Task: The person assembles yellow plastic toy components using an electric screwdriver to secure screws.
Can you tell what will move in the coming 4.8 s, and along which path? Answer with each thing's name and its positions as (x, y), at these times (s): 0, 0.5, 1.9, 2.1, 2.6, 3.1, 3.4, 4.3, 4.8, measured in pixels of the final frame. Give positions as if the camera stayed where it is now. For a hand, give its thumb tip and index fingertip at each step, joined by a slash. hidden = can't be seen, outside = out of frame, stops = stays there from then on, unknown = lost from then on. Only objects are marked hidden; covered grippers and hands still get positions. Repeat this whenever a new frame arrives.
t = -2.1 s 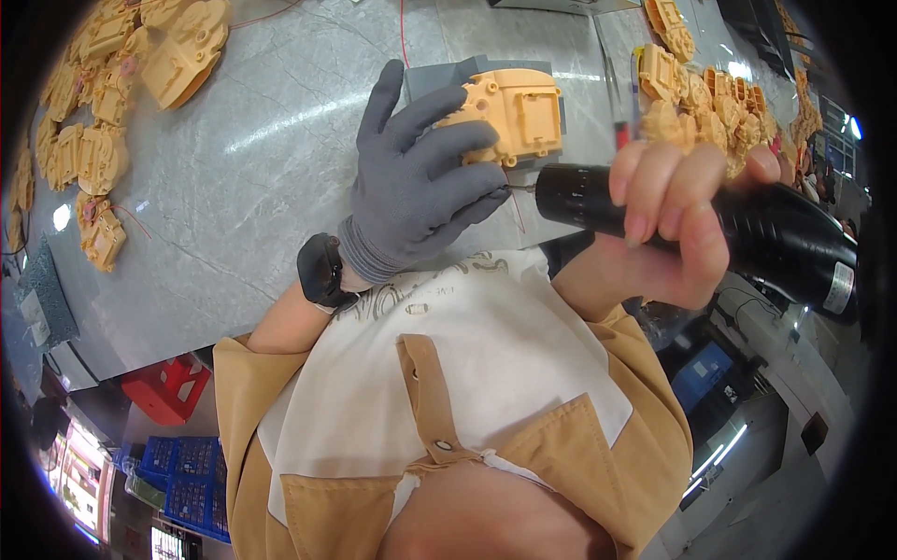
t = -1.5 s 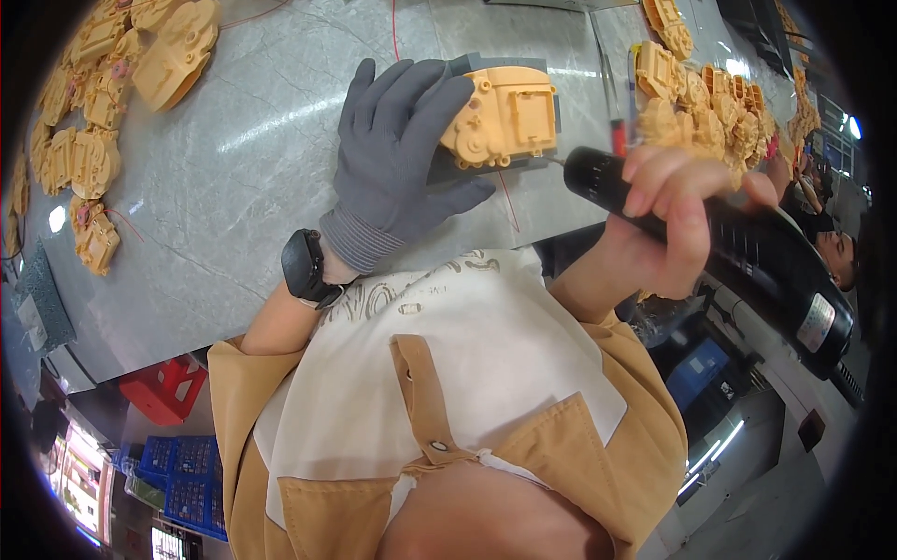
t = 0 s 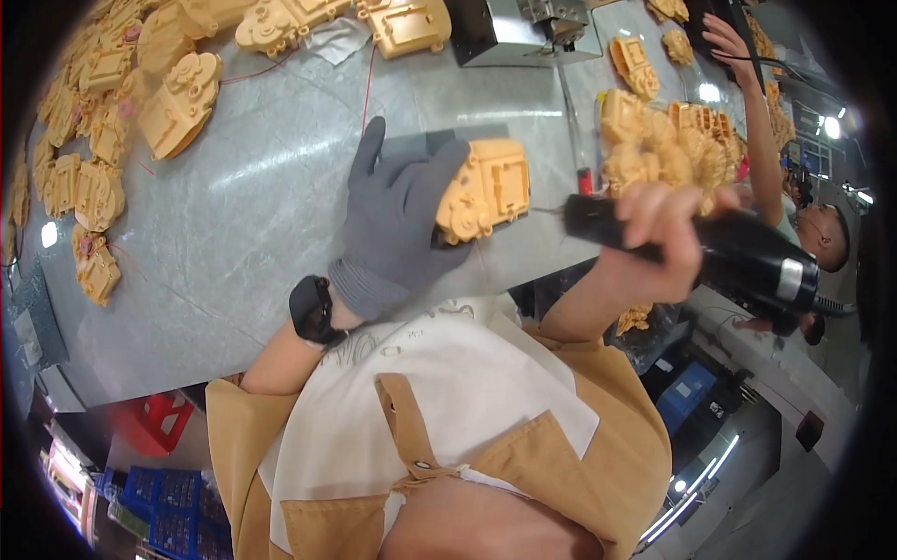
black electric screwdriver: (701, 245) (701, 24) (599, 238) (590, 242) (751, 126) (724, 137) (668, 137) (593, 72) (613, 69)
yellow plastic toy housing: (484, 189) (452, 157) (452, 148) (459, 147) stops
left hand: (474, 230)/(474, 145) (442, 207)/(427, 122) (453, 206)/(429, 108) (454, 203)/(438, 105) (450, 200)/(435, 110) (451, 201)/(436, 108) (452, 200)/(427, 103) (462, 216)/(432, 105) (464, 216)/(432, 103)
right hand: (690, 233)/(740, 194) outside (511, 214)/(595, 132) (496, 218)/(565, 137) (745, 82)/(767, 73) (667, 81)/(721, 39) (574, 89)/(659, 6) (483, 60)/outside (511, 46)/outside

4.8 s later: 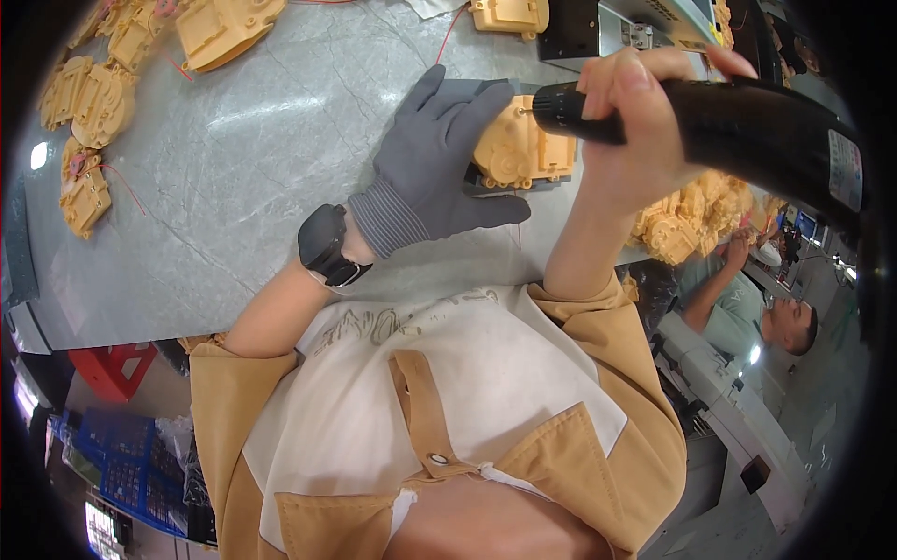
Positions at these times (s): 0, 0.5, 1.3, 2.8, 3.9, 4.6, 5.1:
black electric screwdriver: (708, 123) (736, 293) (703, 243) (766, 209) (722, 276) (718, 248) (709, 254)
yellow plastic toy housing: (523, 143) (561, 147) hidden hidden hidden hidden hidden
yellow plastic toy housing: (509, 14) (509, 14) (509, 14) (518, 135) stops
left hand: (509, 204)/(514, 88) (517, 157)/(535, 75) (341, 7)/outside (487, 181)/(499, 87) (483, 180)/(500, 88) (489, 182)/(506, 89) (484, 182)/(498, 91)
right hand: (637, 72)/(722, 43) (759, 293)/(796, 277) (708, 236)/(741, 206) (774, 175)/(798, 174) (687, 233)/(753, 205) (682, 206)/(746, 176) (642, 200)/(720, 187)

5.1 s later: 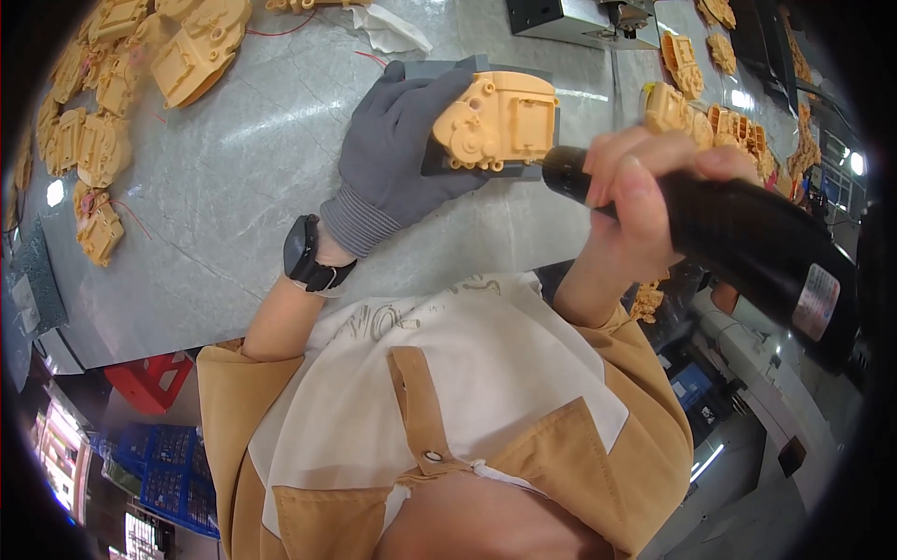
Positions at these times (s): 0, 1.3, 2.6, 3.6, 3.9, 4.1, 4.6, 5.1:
black electric screwdriver: (712, 224) (760, 225) (688, 245) (673, 218) (676, 235) (804, 158) (773, 196) (769, 51)
right hand: (623, 168)/(717, 141) (719, 161)/(790, 126) (608, 188)/(731, 134) (540, 169)/(662, 105) (552, 167)/(659, 91) (772, 92)/(805, 87) (734, 110)/(800, 107) (722, 9)/(764, 21)

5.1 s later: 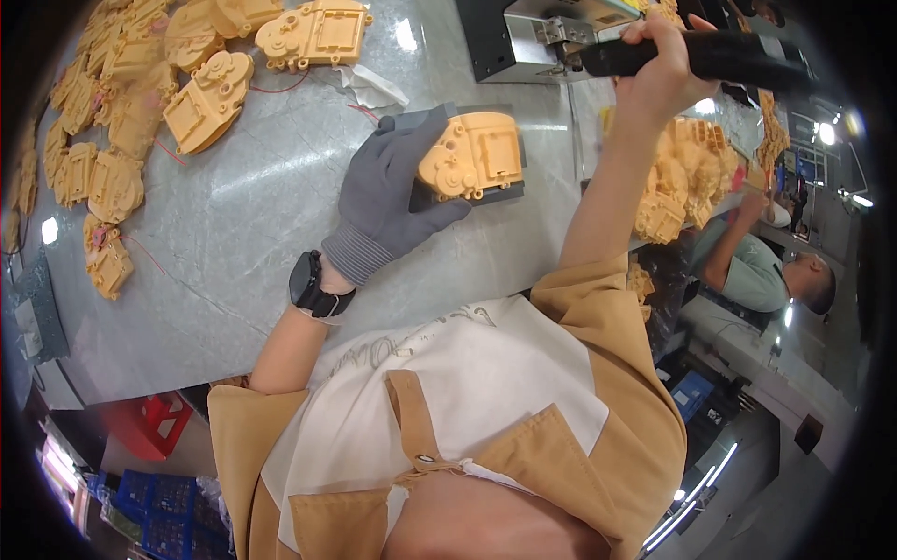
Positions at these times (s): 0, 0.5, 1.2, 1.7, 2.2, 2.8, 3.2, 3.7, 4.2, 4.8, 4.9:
black electric screwdriver: (701, 56) (670, 162) (615, 80) (703, 240) (675, 215) (661, 237) (631, 207) (728, 177) (684, 49) (725, 141) (722, 96)
yellow plastic toy housing: (472, 155) (472, 156) (471, 161) (484, 155) (225, 395) hidden hidden hidden hidden hidden hidden
yellow plastic toy housing: (314, 35) (314, 35) (314, 35) (314, 35) (314, 35) (344, 23) (501, 140) (493, 158) (454, 146) stops
left hand: (459, 206)/(443, 123) (458, 205)/(442, 114) (454, 206)/(441, 120) (472, 172)/(436, 104) (211, 415)/(203, 407) (325, 54)/outside (448, 180)/(483, 73) (473, 197)/(500, 130) (435, 191)/(409, 105) (442, 200)/(436, 115) (442, 200)/(434, 115)
right hand: (654, 29)/(695, 28) (609, 112)/(673, 70) (511, 62)/(587, 18) (702, 217)/(737, 177) (676, 197)/(689, 166) (646, 214)/(670, 195) (606, 174)/(638, 163) (719, 135)/(760, 129) (623, 23)/(655, 4) (696, 90)/(746, 86) (686, 45)/(734, 48)

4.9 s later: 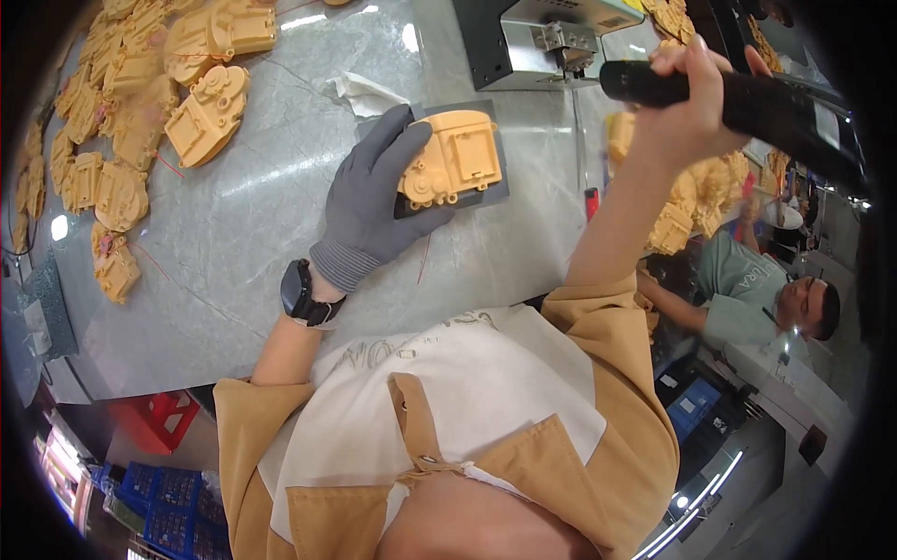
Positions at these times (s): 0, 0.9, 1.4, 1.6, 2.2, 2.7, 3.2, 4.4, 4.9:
black electric screwdriver: (732, 102) (722, 87) (729, 149) (721, 113) (595, 45) (725, 95) (601, 49) (610, 51) (643, 57)
right hand: (693, 47)/(745, 50) (675, 34)/(727, 47) (684, 87)/(736, 88) (690, 61)/(741, 81) outside (687, 46)/(726, 52) outside outside (657, 21)/(692, 16)

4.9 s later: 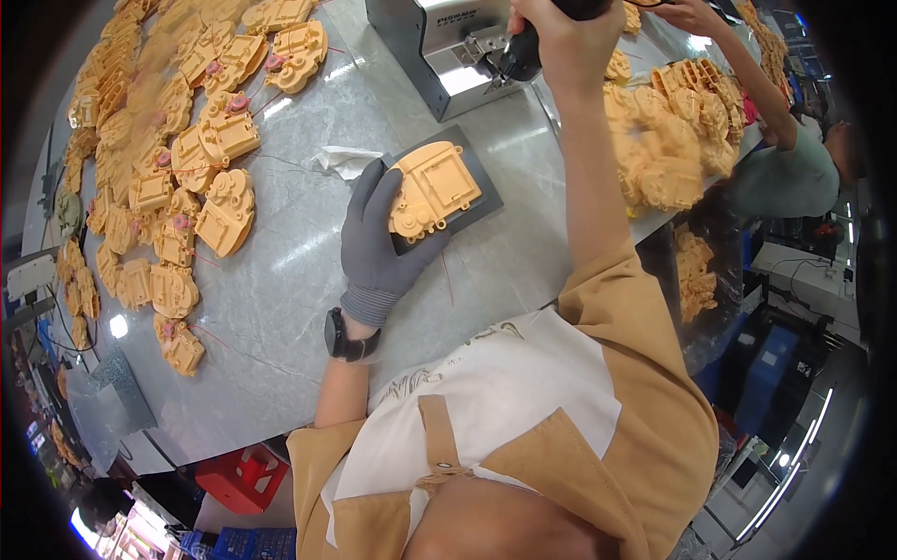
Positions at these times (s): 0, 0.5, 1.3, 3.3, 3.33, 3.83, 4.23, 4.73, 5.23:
black electric screwdriver: (540, 31) (561, 126) (534, 138) (471, 74) (464, 70) (432, 63) (691, 45) (639, 40) (531, 210)
right hand: outside (516, 125)/(513, 90) (487, 147)/(471, 41) (392, 101)/(434, 9) (389, 102)/(423, 12) (351, 126)/(366, 55) (614, 4)/outside (551, 34)/outside (439, 216)/(498, 91)

